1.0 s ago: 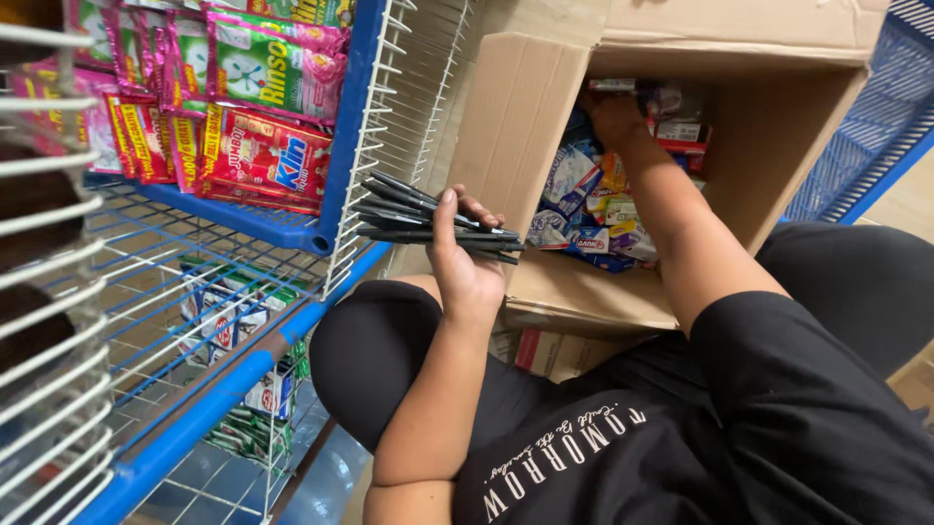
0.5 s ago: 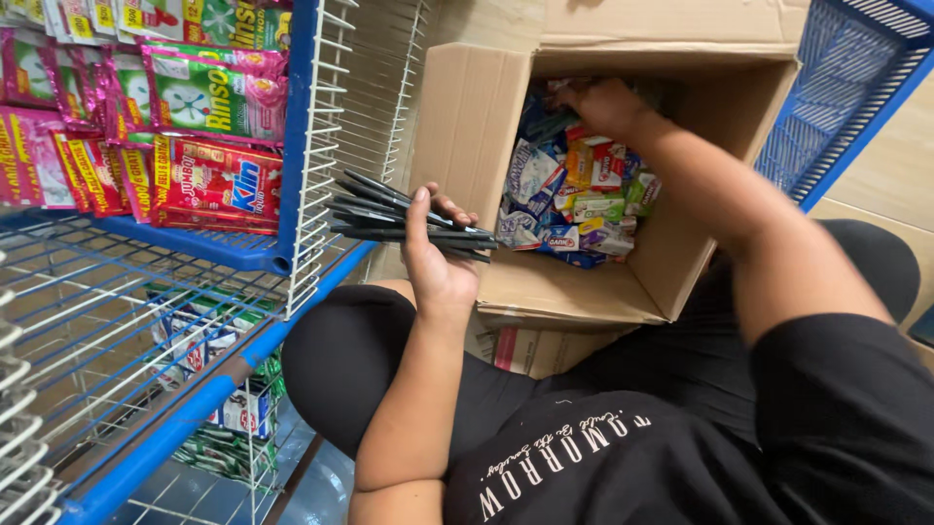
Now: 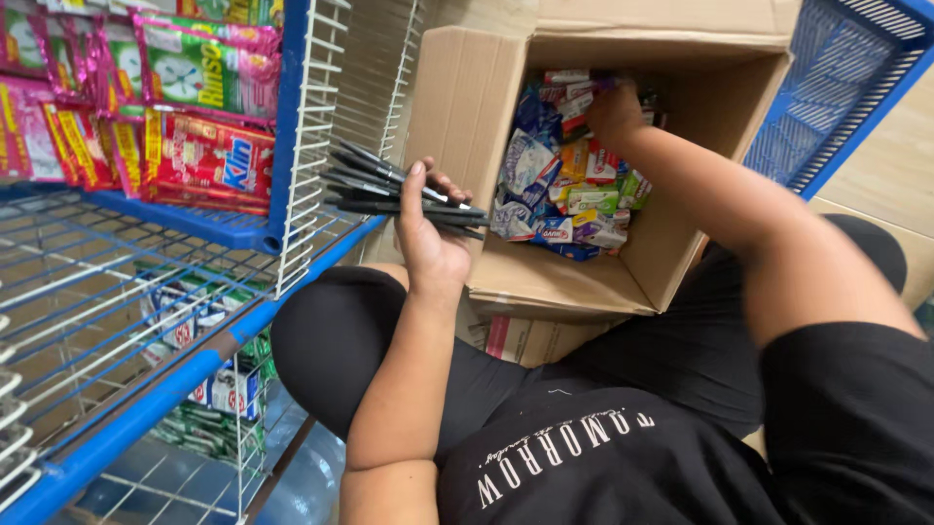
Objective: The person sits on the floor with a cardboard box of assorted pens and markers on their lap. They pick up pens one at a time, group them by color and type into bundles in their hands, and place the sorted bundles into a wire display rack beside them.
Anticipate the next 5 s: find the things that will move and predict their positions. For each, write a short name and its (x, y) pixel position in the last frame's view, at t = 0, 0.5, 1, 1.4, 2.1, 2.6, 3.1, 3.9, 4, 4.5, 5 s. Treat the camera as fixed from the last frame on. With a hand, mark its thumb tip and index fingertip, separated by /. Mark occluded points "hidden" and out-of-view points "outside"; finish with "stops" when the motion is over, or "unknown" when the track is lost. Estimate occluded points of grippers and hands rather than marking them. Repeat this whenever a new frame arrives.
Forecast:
bundle of black pens: (404, 195) (408, 197) (407, 196) (473, 185) (445, 193) (378, 180) (415, 152) (345, 136) (345, 134) (350, 138) (341, 164)
bunch of dark green pens: hidden (587, 118) (573, 102) (615, 164) (529, 232) (470, 209) (491, 199) hidden hidden hidden hidden
blue pen: hidden hidden hidden (618, 221) (556, 268) (595, 196) hidden hidden hidden hidden hidden
left hand: (414, 169)/(428, 164) (421, 172)/(432, 167) (422, 171)/(434, 166) (514, 181)/(515, 171) (497, 209)/(507, 182) (433, 180)/(444, 168) (469, 180)/(472, 156) (388, 131)/(391, 92) (390, 130)/(394, 91) (394, 136)/(398, 96) (393, 170)/(393, 131)
right hand: (604, 118)/(605, 117) (603, 98)/(605, 96) (599, 113)/(593, 98) (589, 203)/(591, 203) (532, 261)/(542, 262) (583, 214)/(574, 187) (484, 220)/(484, 200) (258, 36)/outside (242, 67)/outside (242, 133)/outside (305, 273)/outside

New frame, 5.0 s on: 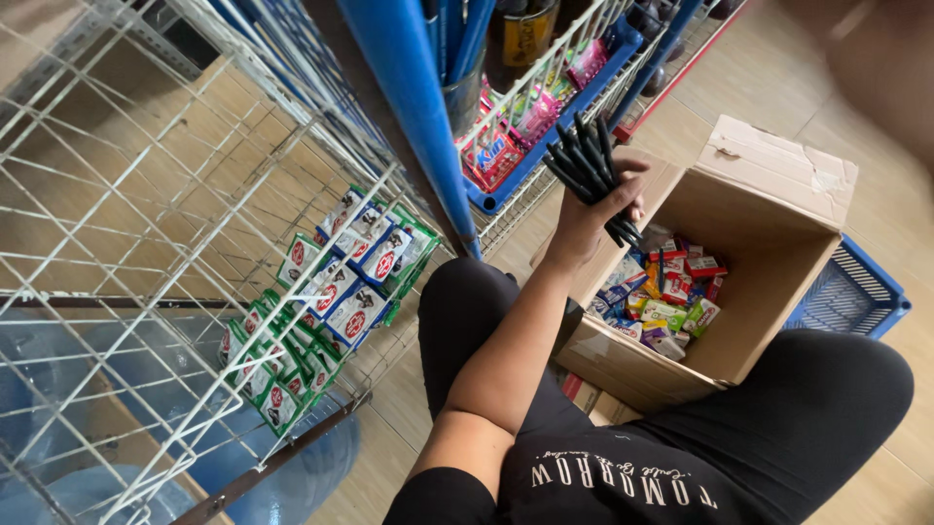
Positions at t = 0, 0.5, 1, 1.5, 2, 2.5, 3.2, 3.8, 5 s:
bundle of black pens: (595, 176) (637, 188) (821, 335) (762, 352) (758, 357) (813, 475) (862, 303) (861, 329) (801, 282)
left hand: (638, 187)/(641, 170) (658, 234)/(644, 191) (664, 342)/(659, 325) (718, 339)/(745, 307) (739, 420)/(722, 374) (772, 519)/(754, 510) (679, 258)/(666, 267) (665, 290)/(673, 280) (697, 250)/(679, 245)
right hand: (695, 156)/outside (619, 218)/(623, 186) (851, 312)/(845, 312) (712, 343)/(743, 326) (738, 358)/(751, 343) (848, 499)/(831, 445) (918, 278)/(917, 280) (898, 305)/(897, 301) (821, 250)/(815, 241)

